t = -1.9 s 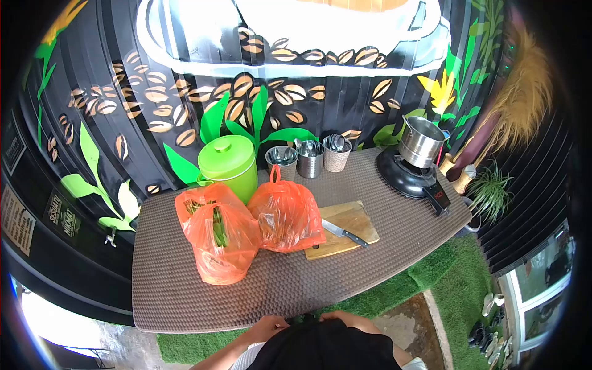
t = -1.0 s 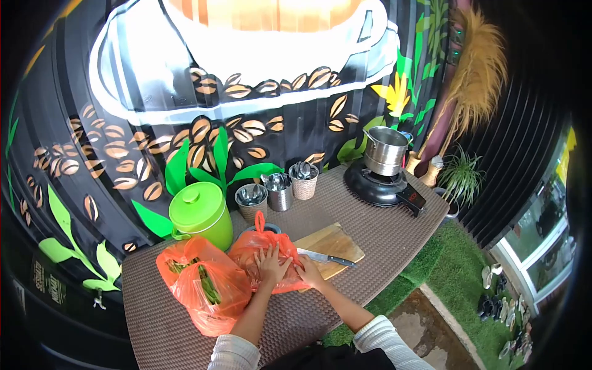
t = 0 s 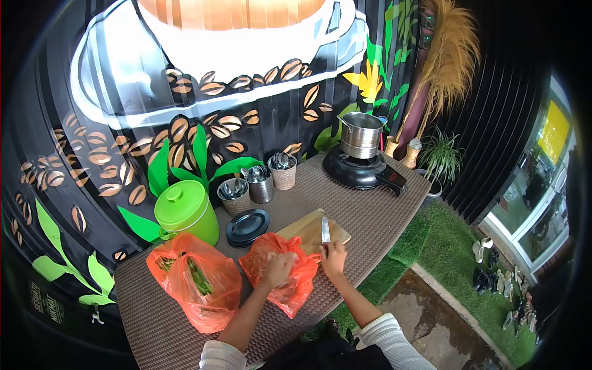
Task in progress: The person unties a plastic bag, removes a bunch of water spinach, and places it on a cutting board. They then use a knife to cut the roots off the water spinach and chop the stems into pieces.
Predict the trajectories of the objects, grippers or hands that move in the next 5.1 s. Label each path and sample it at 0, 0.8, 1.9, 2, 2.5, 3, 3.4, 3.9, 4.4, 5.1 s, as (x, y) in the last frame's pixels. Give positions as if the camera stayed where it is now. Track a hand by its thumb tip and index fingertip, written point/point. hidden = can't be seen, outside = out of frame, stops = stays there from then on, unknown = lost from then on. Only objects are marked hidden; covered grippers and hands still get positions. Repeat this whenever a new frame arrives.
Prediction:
orange plastic bag with loop handles: (280, 271) (283, 275) (301, 248) (302, 248) (303, 247) (304, 266) (308, 272) (321, 264) (322, 263) (321, 271)
bunch of water spinach: hidden hidden hidden hidden hidden (318, 280) (318, 280) (318, 280) (324, 265) (332, 277)
left hand: (297, 262)/(298, 256) (288, 230)/(291, 229) (277, 232)/(276, 227) (278, 235)/(274, 229) (293, 244)/(290, 233) (299, 270)/(285, 268) (298, 284)/(298, 260) (299, 268)/(310, 246) (309, 264)/(322, 239) (316, 279)/(322, 253)
right hand: (321, 246)/(326, 241) (304, 250)/(303, 245) (332, 215)/(331, 214) (337, 217)/(338, 214) (311, 239)/(305, 231) (321, 264)/(315, 247) (326, 278)/(325, 260) (333, 261)/(334, 249) (325, 259)/(324, 253) (335, 271)/(330, 264)

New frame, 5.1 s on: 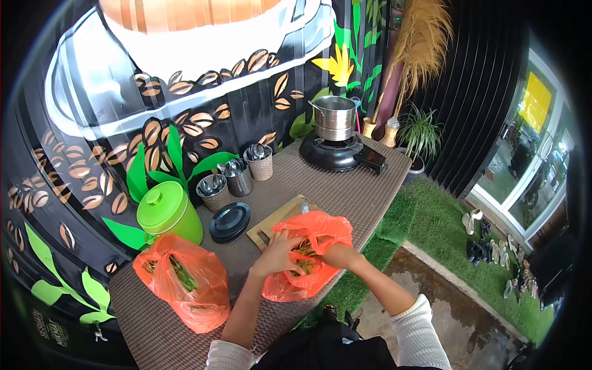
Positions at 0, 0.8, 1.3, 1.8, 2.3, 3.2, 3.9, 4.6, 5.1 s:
orange plastic bag with loop handles: (306, 256) (305, 253) (293, 222) (291, 163) (271, 176) (275, 185) stops
wooden cutting board: (288, 227) (288, 227) (288, 227) (288, 227) (288, 227) (290, 232) (303, 240) (309, 242) (309, 242)
bunch of water spinach: (304, 255) (317, 221) (352, 155) (320, 150) (321, 151) (285, 228) (302, 241) (309, 244) (308, 252)
left hand: (300, 264)/(303, 237) (281, 214)/(287, 212) (277, 175)/(286, 170) (273, 131)/(279, 122) (241, 149)/(242, 147) (285, 243)/(275, 230) (298, 256)/(280, 242) (307, 242)/(305, 234) (298, 247)/(296, 245)
right hand: (319, 255)/(314, 248) (351, 207)/(344, 192) (388, 173)/(388, 160) (335, 183)/(336, 172) (346, 190)/(351, 176) (305, 212)/(307, 205) (336, 235)/(342, 228) (328, 239)/(331, 237) (315, 242)/(319, 242)

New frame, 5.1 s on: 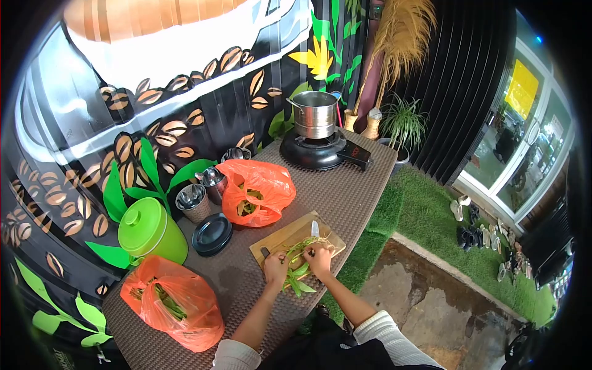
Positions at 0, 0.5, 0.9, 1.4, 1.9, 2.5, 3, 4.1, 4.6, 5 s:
black-handled kitchen knife: (315, 242) (318, 247) (335, 243) (330, 247) (325, 246) (322, 249) (313, 253) (331, 249) (333, 249) (327, 260)
bunch of water spinach: (297, 262) (297, 261) (295, 260) (293, 261) (287, 270) (287, 273) (287, 265) (276, 265) stops
left hand: (286, 256)/(284, 254) (285, 256)/(281, 251) (285, 250)/(284, 246) (299, 240)/(298, 236) (300, 250)/(299, 246) (289, 250)/(287, 250) (298, 218)/(296, 215) (304, 248)/(303, 243) (307, 253)/(306, 251) (308, 254)/(304, 243)
right hand: (304, 250)/(307, 249) (317, 260)/(327, 249) (336, 253)/(342, 245) (332, 259)/(335, 254) (328, 260)/(331, 253) (326, 261)/(329, 254) (316, 264)/(318, 257) (331, 263)/(335, 256) (333, 267)/(336, 259) (332, 278)/(334, 271)

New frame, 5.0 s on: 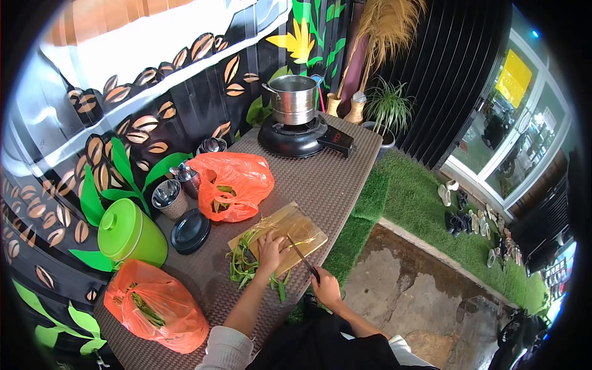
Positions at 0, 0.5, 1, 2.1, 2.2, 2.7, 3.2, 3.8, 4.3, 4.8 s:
black-handled kitchen knife: (304, 260) (306, 259) (308, 261) (305, 253) (306, 252) (303, 241) (298, 237) (306, 247) (297, 249) (289, 251)
left hand: (288, 248)/(283, 237) (288, 246)/(283, 236) (289, 248)/(289, 235) (286, 245)/(285, 242) (287, 245)/(285, 242) (286, 247)/(285, 243) (285, 249)/(284, 246) (289, 250)/(289, 246) (294, 251)/(295, 248) (288, 253)/(288, 251)
right hand: (313, 274)/(316, 266) (316, 275)/(319, 267) (319, 278)/(322, 270) (311, 261)/(313, 255) (312, 258)/(314, 253) (308, 249)/(312, 242) (305, 249)/(306, 237) (309, 251)/(316, 247) (301, 257)/(304, 238) (297, 258)/(295, 245)

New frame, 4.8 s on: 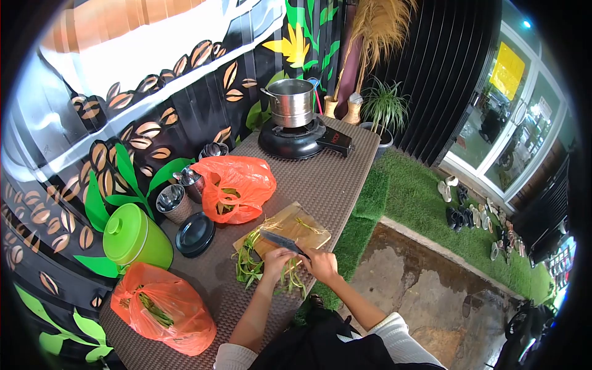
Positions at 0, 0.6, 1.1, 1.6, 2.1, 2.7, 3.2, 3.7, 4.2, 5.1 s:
black-handled kitchen knife: (294, 248) (309, 232) (309, 234) (300, 257) (298, 256) (295, 251) (293, 250) (296, 245) (310, 221) (312, 222)
left hand: (293, 251)/(292, 249) (290, 248)/(291, 246) (291, 244)/(293, 241) (291, 243)/(294, 240) (294, 251)/(298, 246) (292, 249)/(297, 242) (292, 251)/(295, 241) (284, 247)/(288, 241) (288, 239)/(289, 237) (245, 223)/(233, 206)
right hand: (302, 255)/(300, 242) (306, 238)/(309, 234) (306, 238)/(315, 234) (302, 263)/(306, 254) (302, 263)/(302, 243) (301, 260)/(300, 241) (298, 261)/(299, 244) (301, 242)/(296, 252) (306, 232)/(312, 228) (312, 229)/(315, 229)

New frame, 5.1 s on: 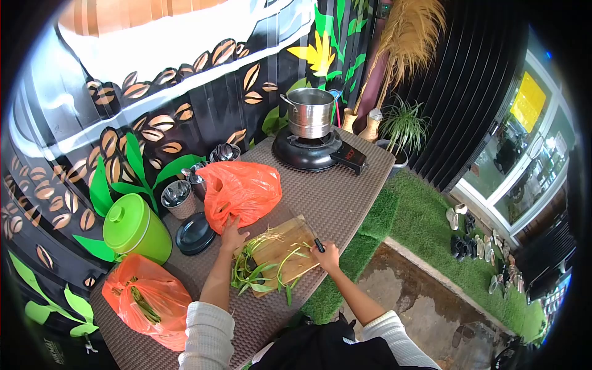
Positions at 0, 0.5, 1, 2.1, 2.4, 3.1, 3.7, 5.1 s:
black-handled kitchen knife: (314, 239) (317, 230) (321, 240) (300, 211) (317, 229) (329, 241) (332, 240) (308, 258)
bunch of water spinach: (259, 269) (255, 268) (256, 260) (260, 257) (259, 259) (259, 259) (263, 255) (265, 258)
left hand: (247, 230)/(237, 212) (286, 265)/(266, 249) (289, 272)/(274, 245) (294, 255)/(294, 253) (294, 255)/(293, 253) (295, 254)/(293, 252) (290, 239)/(288, 237) (301, 241)/(302, 242)
right hand: (313, 245)/(316, 245) (316, 237)/(320, 236) (318, 249)/(320, 248) (303, 219)/(305, 214) (317, 236)/(322, 231) (331, 246)/(337, 245) (335, 248)/(333, 250) (313, 264)/(315, 262)

